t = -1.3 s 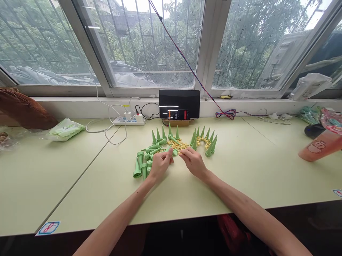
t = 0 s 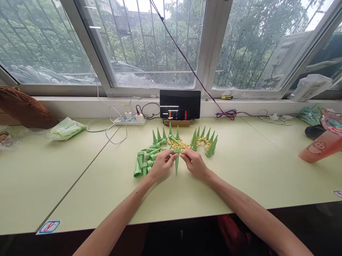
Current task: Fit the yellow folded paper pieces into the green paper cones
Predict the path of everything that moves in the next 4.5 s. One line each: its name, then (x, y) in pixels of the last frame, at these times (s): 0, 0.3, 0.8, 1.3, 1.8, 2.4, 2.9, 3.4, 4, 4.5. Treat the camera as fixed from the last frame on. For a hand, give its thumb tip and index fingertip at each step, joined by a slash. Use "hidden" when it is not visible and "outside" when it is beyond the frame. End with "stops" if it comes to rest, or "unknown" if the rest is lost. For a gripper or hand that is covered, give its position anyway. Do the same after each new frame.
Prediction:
green cone: (177, 158) (177, 156) (178, 153) (179, 149) (175, 156) (175, 157) (177, 154) (178, 153) (178, 154) (179, 150)
left hand: (177, 155)/(173, 160) (177, 156)/(178, 157) (177, 156)/(180, 152) (176, 153)/(175, 150) (172, 148)/(173, 165) (175, 151)/(173, 163) (177, 154)/(176, 159) (178, 156)/(179, 154) (177, 157)/(180, 153) (175, 152)/(175, 150)

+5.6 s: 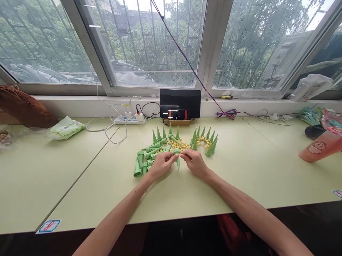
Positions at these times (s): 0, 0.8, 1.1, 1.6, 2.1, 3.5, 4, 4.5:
green cone: (177, 157) (177, 155) (178, 154) (178, 155) (179, 152) (178, 152) (178, 150) (177, 154)
left hand: (179, 155)/(172, 165) (179, 157)/(175, 160) (178, 157)/(180, 154) (176, 156)/(180, 153) (174, 152)/(174, 147) (178, 157)/(181, 153) (176, 153)/(178, 148) (177, 153)/(172, 164)

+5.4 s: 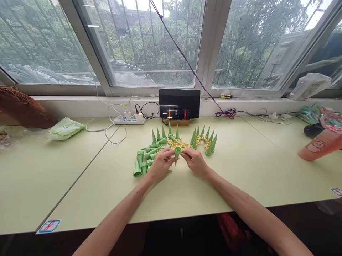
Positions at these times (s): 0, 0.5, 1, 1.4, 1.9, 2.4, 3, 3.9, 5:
left hand: (178, 157)/(178, 158) (176, 156)/(179, 155) (175, 153)/(177, 147) (172, 149)/(170, 162) (175, 151)/(171, 164) (178, 156)/(177, 157) (176, 156)/(180, 151) (176, 151)/(173, 159) (178, 156)/(177, 151)

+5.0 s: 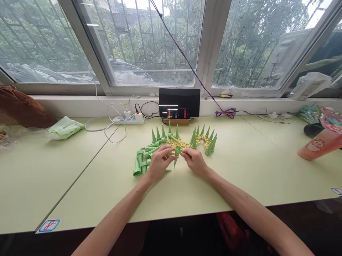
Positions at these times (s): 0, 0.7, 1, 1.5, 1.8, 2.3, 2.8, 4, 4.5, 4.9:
left hand: (177, 156)/(177, 151) (177, 153)/(176, 147) (170, 146)/(171, 158) (175, 149)/(174, 151) (176, 150)/(175, 150) (176, 152)/(175, 149) (177, 154)/(177, 145) (176, 157)/(177, 146) (177, 157)/(178, 147) (177, 154)/(178, 150)

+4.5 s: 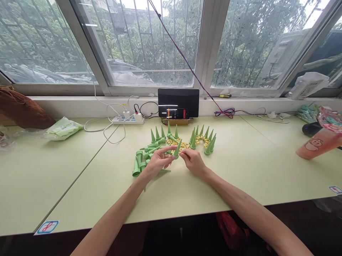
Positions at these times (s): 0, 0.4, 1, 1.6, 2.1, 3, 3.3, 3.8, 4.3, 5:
left hand: (176, 157)/(178, 147) (176, 154)/(177, 150) (177, 154)/(176, 153) (179, 157)/(176, 151) (179, 159)/(177, 147) (178, 159)/(176, 150) (178, 158)/(176, 150) (177, 157)/(178, 149) (176, 155)/(180, 148) (173, 149)/(173, 156)

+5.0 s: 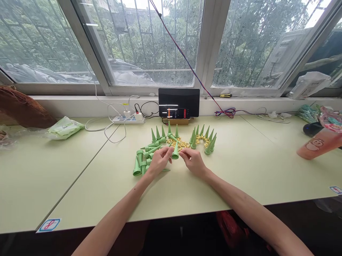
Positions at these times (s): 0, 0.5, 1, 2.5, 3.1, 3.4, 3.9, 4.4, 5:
left hand: (173, 148)/(174, 156) (177, 155)/(178, 152) (177, 155)/(180, 150) (177, 155)/(176, 153) (177, 153)/(174, 149) (178, 154)/(175, 151) (178, 155)/(175, 151) (178, 155)/(174, 152) (178, 155)/(174, 155)

